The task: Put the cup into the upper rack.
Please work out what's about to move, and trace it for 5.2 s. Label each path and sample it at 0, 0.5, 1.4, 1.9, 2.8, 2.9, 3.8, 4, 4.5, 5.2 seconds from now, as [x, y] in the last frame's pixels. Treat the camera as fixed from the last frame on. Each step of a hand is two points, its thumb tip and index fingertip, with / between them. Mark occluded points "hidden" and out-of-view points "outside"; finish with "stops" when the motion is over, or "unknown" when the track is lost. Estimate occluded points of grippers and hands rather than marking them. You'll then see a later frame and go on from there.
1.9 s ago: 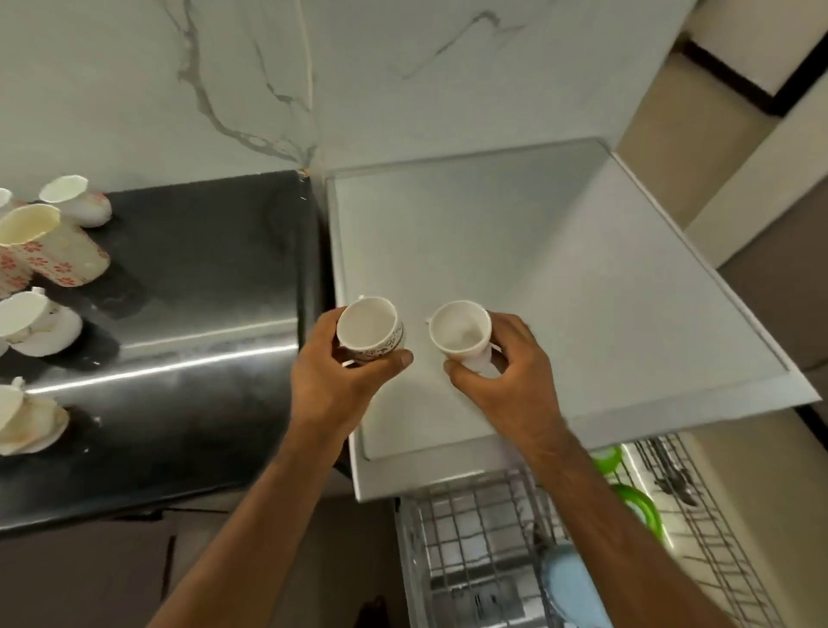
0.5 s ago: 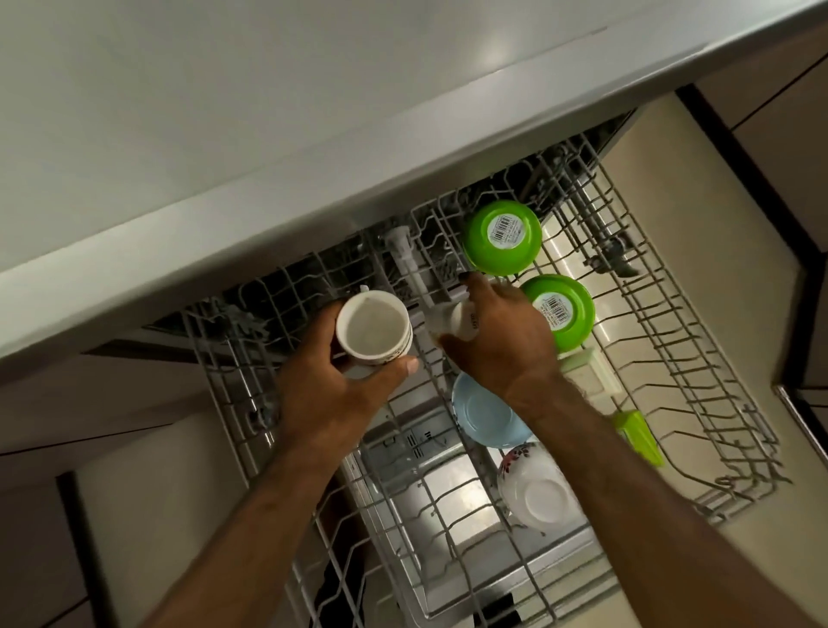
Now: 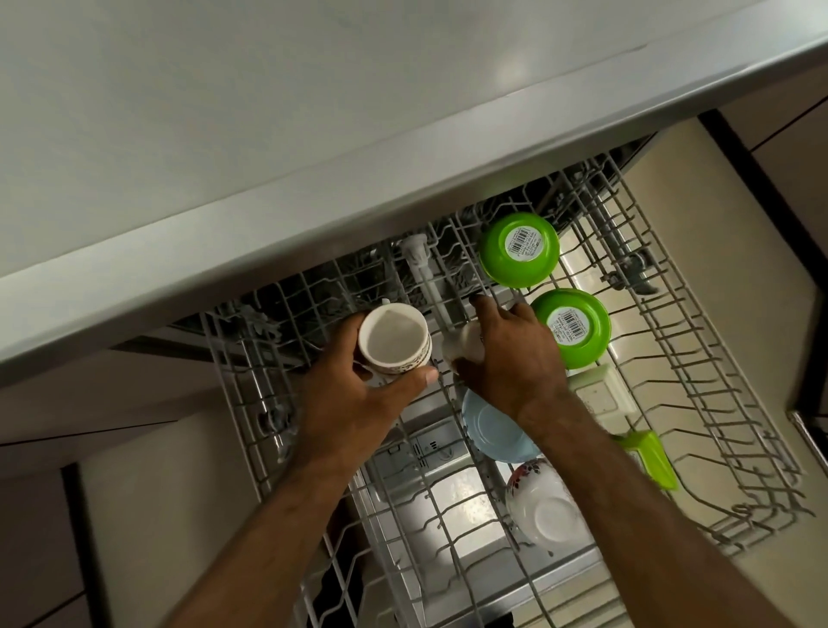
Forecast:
white cup with black patterned band: [396, 341] [414, 338] [434, 288] [443, 289] stops
left hand: [435, 373]/[388, 315] [431, 353]/[429, 332] [380, 326]/[350, 305] [392, 333]/[334, 286] [95, 445]/outside unknown
right hand: [455, 362]/[478, 300] [431, 391]/[457, 302] [438, 300]/[432, 240] [451, 317]/[454, 250] [131, 315]/[83, 150] unknown

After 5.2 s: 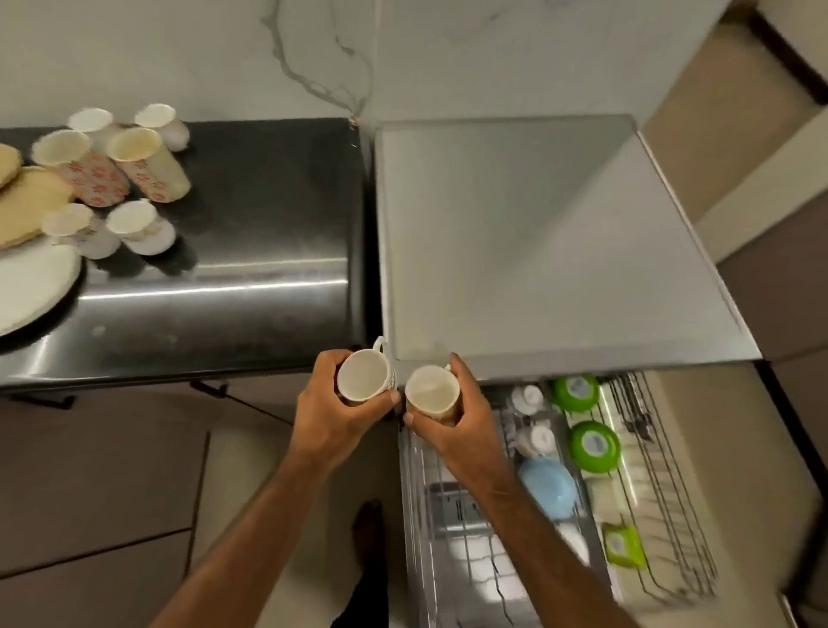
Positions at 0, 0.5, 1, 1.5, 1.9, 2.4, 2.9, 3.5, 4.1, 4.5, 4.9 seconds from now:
white handled cup with dark patterned band: [366, 375] [518, 462] [520, 489] [507, 476] [501, 476] [504, 476] [505, 473] [518, 490] [509, 494] stops
cream cup with orange pattern: [432, 392] [576, 512] [564, 567] [517, 560] [509, 556] [509, 551] [508, 546] stops
left hand: [405, 400]/[368, 363] [541, 490]/[514, 448] [537, 513]/[514, 472] [521, 493]/[498, 458] [516, 492]/[490, 458] [518, 493]/[490, 459] [518, 491]/[490, 458] [508, 487]/[507, 484] [506, 468]/[484, 437] [497, 469]/[478, 436] [489, 465]/[483, 419]
right hand: [408, 422]/[452, 361] [560, 513]/[574, 485] [548, 579]/[578, 534] [504, 583]/[535, 532] [504, 588]/[517, 527] [501, 577]/[518, 527] [503, 573]/[516, 527] [509, 509]/[538, 483] [505, 522]/[508, 475] [500, 514]/[506, 475] [500, 468]/[508, 439]

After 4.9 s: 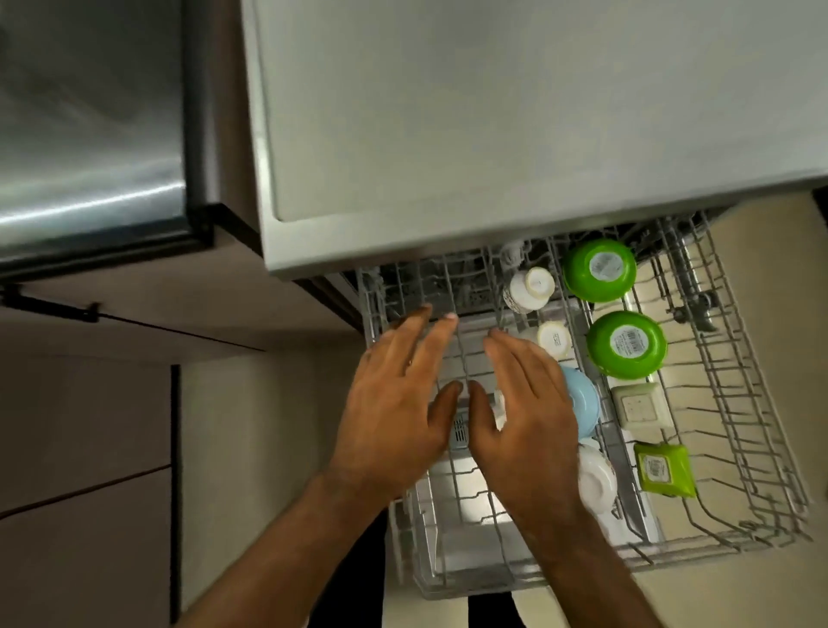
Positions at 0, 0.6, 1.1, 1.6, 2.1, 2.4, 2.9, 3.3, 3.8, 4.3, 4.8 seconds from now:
cream cup with yellow and purple flowers: hidden outside outside outside outside outside [346, 266] [406, 343] [427, 344] [424, 341] [437, 335]
white teacup with thin floral band: hidden outside outside outside outside outside [474, 279] [527, 365] [487, 351] stops
left hand: [460, 382]/[447, 311] outside outside outside outside outside [405, 328]/[337, 229] [443, 382]/[402, 315] [456, 375]/[423, 319] [453, 370]/[419, 313] [463, 362]/[430, 311]
right hand: [482, 385]/[492, 340] [40, 122]/[12, 10] outside outside outside outside [424, 373]/[510, 236] [494, 414]/[545, 331] [472, 381]/[501, 319] [470, 389]/[479, 321] [474, 372]/[490, 322]

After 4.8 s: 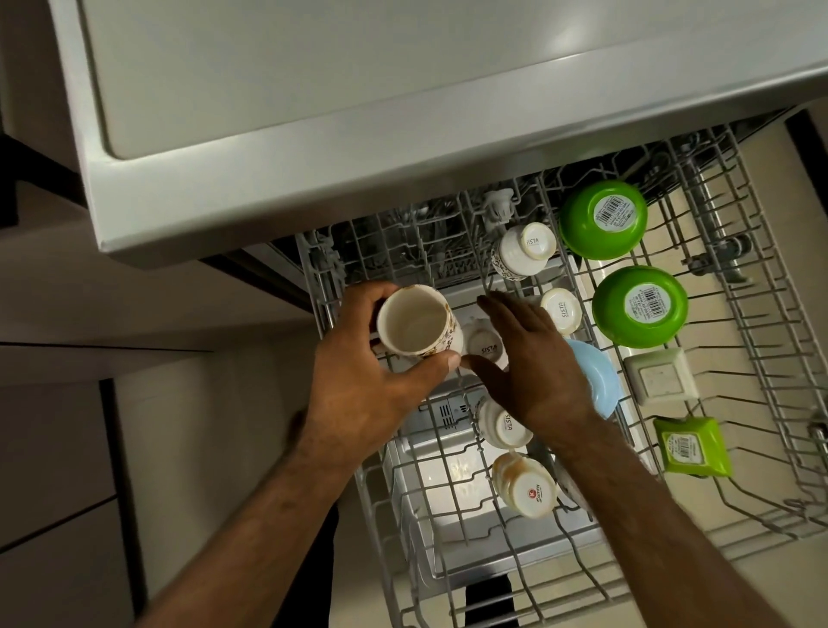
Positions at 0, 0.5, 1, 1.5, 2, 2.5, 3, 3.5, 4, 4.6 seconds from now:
cream cup with yellow and purple flowers: [419, 325] [437, 304] [464, 270] [457, 269] stops
left hand: [459, 360]/[406, 293] [453, 309]/[425, 285] [455, 317]/[383, 254] [436, 311]/[385, 254] [427, 344]/[419, 241] unknown
right hand: [467, 362]/[482, 297] [456, 343]/[488, 285] [460, 298]/[470, 226] [454, 299]/[459, 234] [468, 328]/[482, 254] [219, 190]/outside unknown

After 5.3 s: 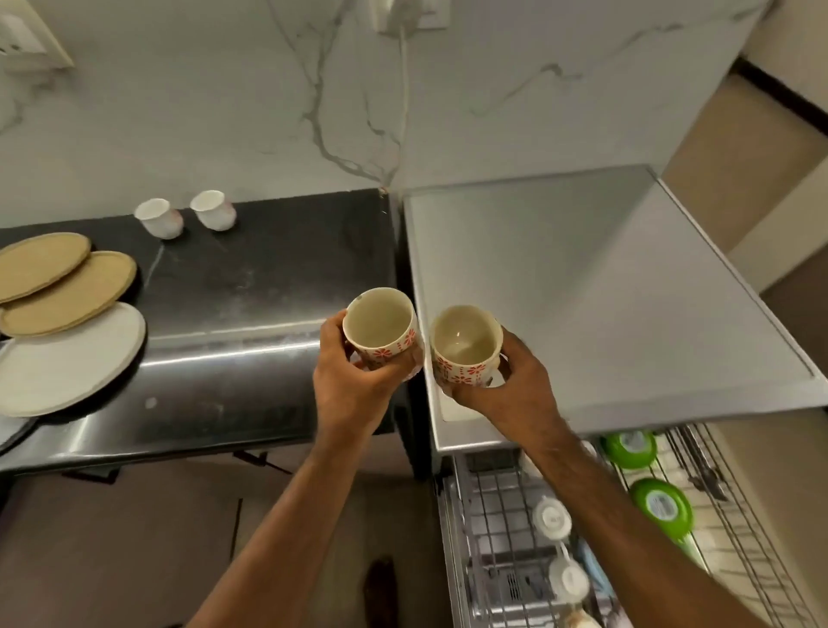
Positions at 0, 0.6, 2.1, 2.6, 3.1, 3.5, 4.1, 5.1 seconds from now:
tall mug with red flowers: [382, 330] [525, 491] [510, 520] [512, 525] [535, 542] [508, 565] [508, 573] [508, 573]
tall cream mug with red flowers: [466, 347] [594, 534] outside stops
left hand: [433, 359]/[373, 312] [557, 539]/[514, 461] [532, 559]/[497, 496] [534, 559]/[499, 500] [533, 545]/[490, 496] [512, 526]/[475, 481] [500, 526]/[472, 480] [266, 407]/[239, 366]
right hand: [447, 390]/[480, 328] [578, 573]/[597, 516] outside/[536, 609] outside/[550, 572] [530, 572]/[563, 532] [499, 595]/[513, 526] [499, 605]/[499, 523] [307, 444]/[303, 382]

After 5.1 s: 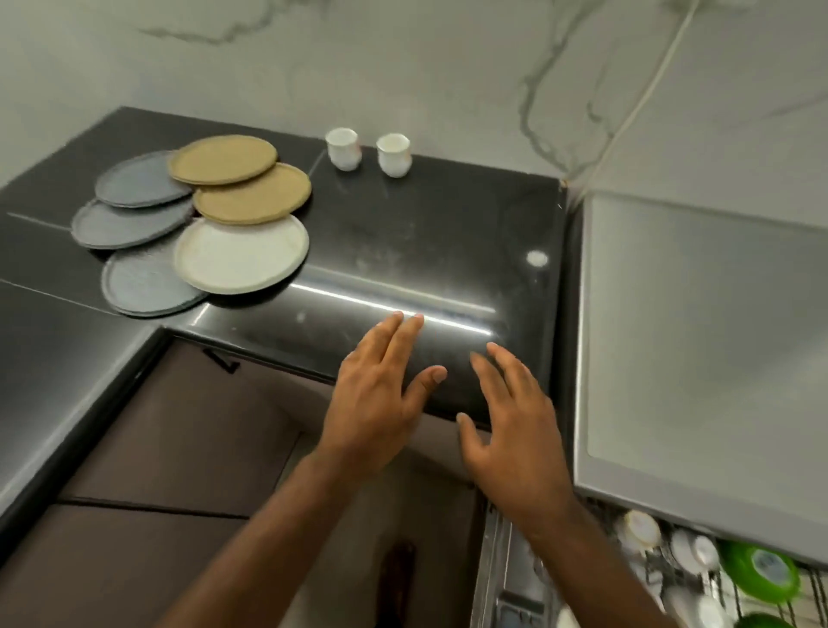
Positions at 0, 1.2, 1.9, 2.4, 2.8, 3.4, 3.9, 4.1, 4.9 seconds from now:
small white faceted cup: [343, 148] [339, 138] [357, 157] [432, 230] [640, 576] outside [608, 621] [605, 603] [642, 590]
small white faceted cup: [395, 154] [386, 142] [401, 158] [493, 258] [714, 585] outside [597, 577] [590, 577] hidden
left hand: [439, 365]/[417, 313] [367, 163]/[325, 144] [380, 180]/[353, 165] [454, 252]/[418, 219] [619, 527]/[566, 467] outside/[575, 579] [585, 594]/[552, 542] [586, 585]/[554, 532] [624, 576]/[590, 532]
right hand: [457, 418]/[474, 352] [376, 169]/[402, 155] [393, 187]/[407, 165] [464, 284]/[492, 244] [640, 563]/[674, 476] outside/[680, 587] [569, 577]/[584, 513] [560, 588]/[572, 513] [612, 588]/[609, 537]

